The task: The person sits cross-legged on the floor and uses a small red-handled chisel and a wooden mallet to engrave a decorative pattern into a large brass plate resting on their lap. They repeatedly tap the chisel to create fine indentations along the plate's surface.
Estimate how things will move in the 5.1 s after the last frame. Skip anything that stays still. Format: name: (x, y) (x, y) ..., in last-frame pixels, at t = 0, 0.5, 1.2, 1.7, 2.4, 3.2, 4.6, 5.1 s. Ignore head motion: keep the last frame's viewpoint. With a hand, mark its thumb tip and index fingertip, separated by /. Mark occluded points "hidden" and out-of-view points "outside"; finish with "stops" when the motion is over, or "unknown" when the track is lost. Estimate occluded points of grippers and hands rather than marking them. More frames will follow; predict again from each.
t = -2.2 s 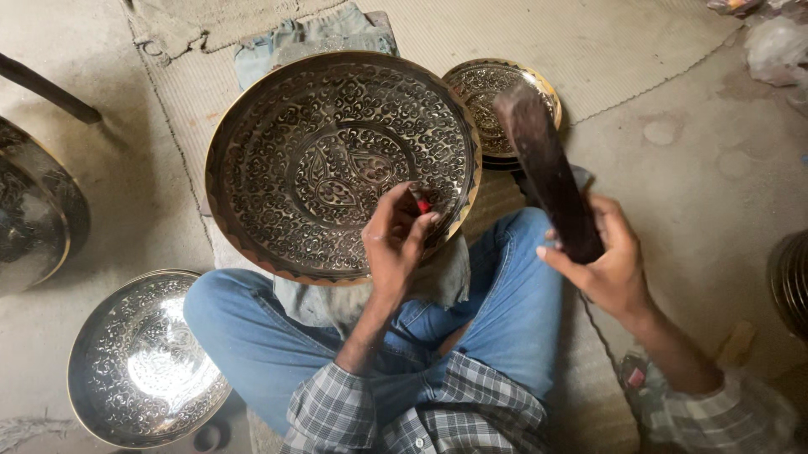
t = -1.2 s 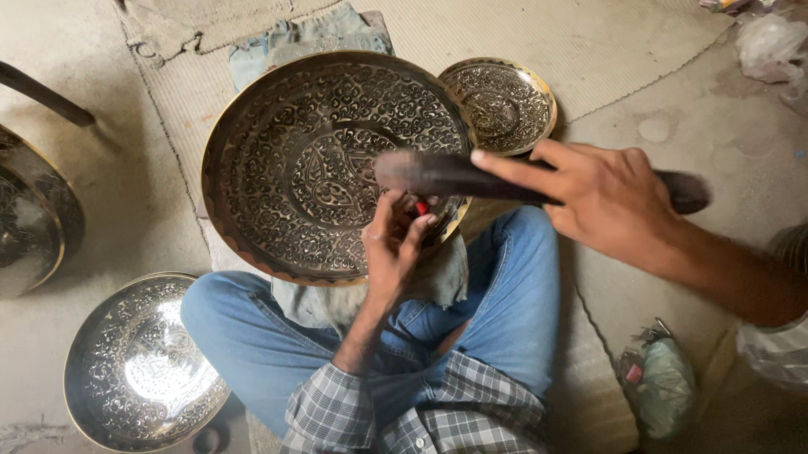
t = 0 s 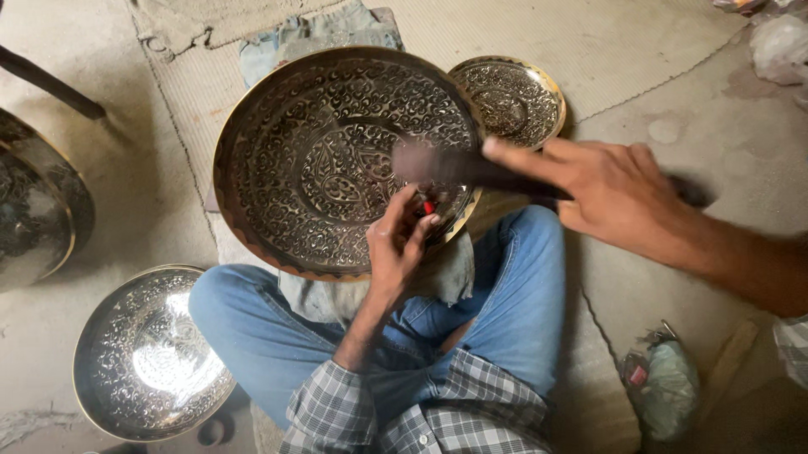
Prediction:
small red-handled chisel: (428, 207) (427, 210) (426, 211) (425, 214) (421, 216) (417, 219) (413, 224) (411, 225)
dark wooden mallet stick: (540, 178) (538, 181) (527, 173) (536, 192) (522, 185) (521, 189) (508, 201) (505, 219)
left hand: (432, 218)/(416, 185) (430, 220)/(419, 191) (426, 223)/(418, 189) (425, 225)/(416, 196) (419, 230)/(411, 194) (415, 234)/(410, 196) (412, 238)/(407, 204) (405, 241)/(404, 205)
right hand: (549, 193)/(494, 134) (564, 200)/(493, 141) (561, 202)/(498, 138) (558, 206)/(498, 141) (550, 214)/(490, 147) (542, 219)/(493, 152) (527, 228)/(489, 165) (526, 237)/(490, 172)

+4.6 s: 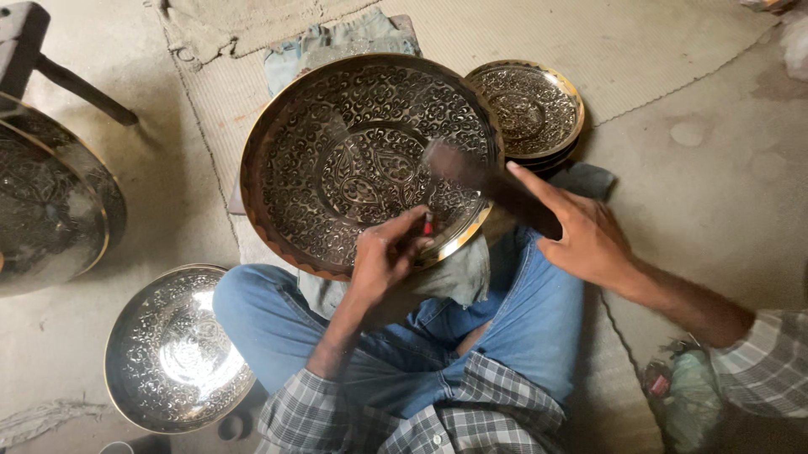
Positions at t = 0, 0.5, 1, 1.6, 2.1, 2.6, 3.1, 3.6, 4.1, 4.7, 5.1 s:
small red-handled chisel: (428, 227) (426, 228) (424, 230) (422, 233) (421, 234) (422, 236) (420, 237) (419, 239) (416, 240) stops
dark wooden mallet stick: (524, 204) (521, 222) (523, 224) (519, 227) (519, 211) (511, 237) (514, 225) (511, 234) (500, 245) (499, 249) (506, 240)
left hand: (427, 241)/(422, 207) (420, 244)/(419, 208) (415, 245)/(418, 210) (418, 245)/(420, 212) (415, 246)/(420, 215) (395, 257)/(417, 215) (390, 265)/(417, 216) (392, 259)/(419, 216) (399, 254)/(415, 225) stops
right hand: (543, 231)/(505, 168) (542, 241)/(505, 176) (539, 244)/(503, 183) (535, 250)/(505, 185) (528, 249)/(507, 181) (525, 252)/(508, 186) (522, 260)/(510, 192) (518, 265)/(503, 198) (518, 263)/(506, 197) (510, 272)/(505, 208) (509, 278)/(501, 214)

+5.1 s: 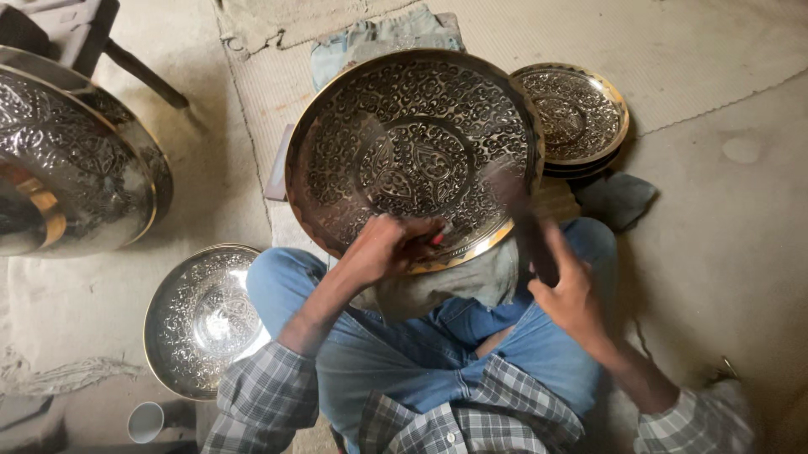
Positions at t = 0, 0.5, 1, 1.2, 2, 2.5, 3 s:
dark wooden mallet stick: (534, 246) (517, 261) (527, 261) (521, 265) (510, 270) (510, 273) (522, 267)
right hand: (533, 284)/(530, 219) (528, 288)/(535, 223) (526, 296)/(531, 232) (527, 298)/(530, 237) (516, 296)/(531, 234) (519, 297)/(524, 239) (515, 301)/(525, 242)

